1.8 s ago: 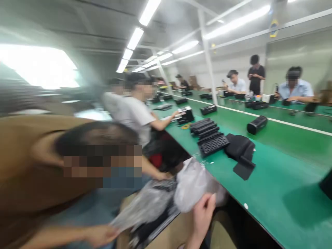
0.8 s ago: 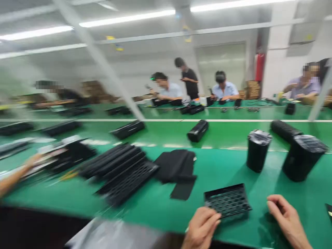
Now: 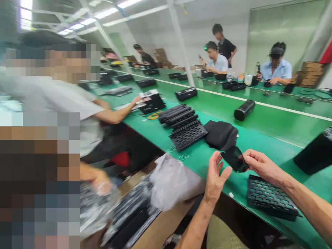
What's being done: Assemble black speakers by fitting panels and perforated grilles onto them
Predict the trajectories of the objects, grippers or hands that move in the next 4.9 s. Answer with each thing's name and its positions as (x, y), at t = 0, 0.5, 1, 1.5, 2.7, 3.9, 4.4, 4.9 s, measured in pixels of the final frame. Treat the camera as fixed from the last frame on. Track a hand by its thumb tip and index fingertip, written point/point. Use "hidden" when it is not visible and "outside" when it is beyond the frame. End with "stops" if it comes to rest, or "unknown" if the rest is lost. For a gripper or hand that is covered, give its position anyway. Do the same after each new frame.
black perforated grille panel: (271, 198) (271, 198) (265, 188) (269, 196) (282, 203) (279, 204) (278, 203) (277, 207)
black mesh fabric sheet: (234, 159) (282, 198) (270, 204) (270, 200) (284, 206) (280, 206) stops
left hand: (226, 167)/(217, 153) (272, 185)/(268, 188) (258, 191)/(253, 170) (252, 180)/(254, 180) (263, 192)/(261, 183) (261, 190)/(260, 185) (263, 188)/(259, 185) (265, 188)/(260, 190)
right hand: (241, 156)/(243, 164) (283, 188)/(292, 197) (284, 193)/(290, 200) (286, 186)/(283, 188) (305, 196)/(300, 203) (301, 196)/(297, 203) (297, 193)/(293, 197) (289, 191)/(291, 199)

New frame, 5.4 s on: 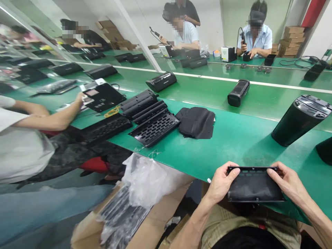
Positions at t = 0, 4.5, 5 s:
black perforated grille panel: (254, 185) (209, 188) (204, 196)
black mesh fabric sheet: (254, 187) (210, 190) (204, 198)
left hand: (242, 169)/(238, 172) (185, 205)/(224, 171) (176, 207)/(211, 170)

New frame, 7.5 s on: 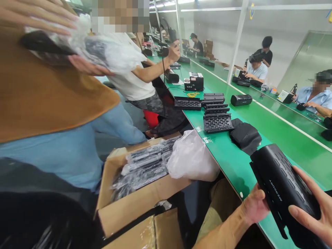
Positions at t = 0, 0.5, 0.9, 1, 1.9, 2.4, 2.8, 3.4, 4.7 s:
black perforated grille panel: (270, 204) (270, 207) (272, 210) (272, 208) (283, 194) (310, 213) (309, 210) (291, 194) (284, 213)
black speaker body: (285, 188) (281, 192) (281, 196) (283, 195) (296, 182) (327, 199) (324, 198) (306, 186) (293, 204)
left hand: (266, 193)/(280, 181) (265, 193)/(279, 178) (266, 193)/(279, 180) (267, 194)/(280, 181) (282, 186)/(283, 163) (278, 185)/(277, 134) (278, 189)/(281, 148) (287, 198)/(275, 153) unknown

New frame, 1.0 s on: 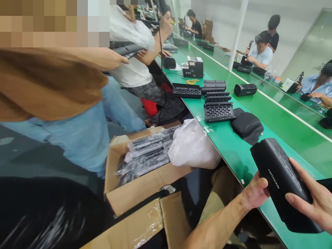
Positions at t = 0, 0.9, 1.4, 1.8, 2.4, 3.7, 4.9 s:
black perforated grille panel: (272, 195) (284, 182) (311, 200) (310, 198) (291, 183) (282, 198) (281, 185)
black speaker body: (284, 183) (300, 173) outside outside (313, 176) (294, 191) (290, 186)
left hand: (268, 182)/(281, 170) (284, 176)/(284, 153) (281, 175)/(282, 124) (281, 178)/(285, 138) (289, 187)/(277, 143) unknown

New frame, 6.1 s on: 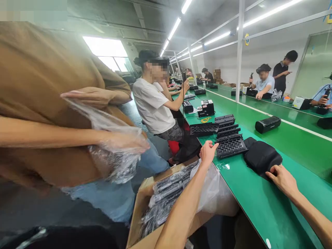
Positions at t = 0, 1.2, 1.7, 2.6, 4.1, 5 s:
black perforated grille panel: (231, 147) outside outside outside outside (306, 245)
black mesh fabric sheet: (262, 158) outside outside outside outside outside
left hand: (216, 143)/(213, 142) (300, 227)/(304, 214) (297, 225)/(299, 228) outside/(306, 241) outside (281, 234)/(310, 219)
right hand: (267, 171)/(272, 176) outside outside outside outside outside

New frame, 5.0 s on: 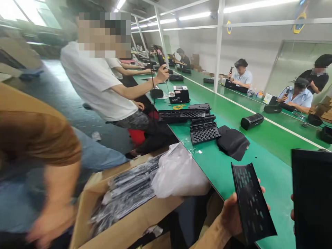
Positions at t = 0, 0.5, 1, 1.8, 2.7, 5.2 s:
black perforated grille panel: (252, 201) (258, 210) (260, 212) (288, 207) (285, 205) hidden
black speaker body: (313, 197) (274, 193) (270, 197) (294, 192) (291, 194) (264, 130)
left hand: (234, 195)/(257, 183) (262, 221)/(280, 189) (265, 212)/(275, 179) (261, 180)/(254, 147) (269, 201)/(262, 158) (192, 137)/(188, 139)

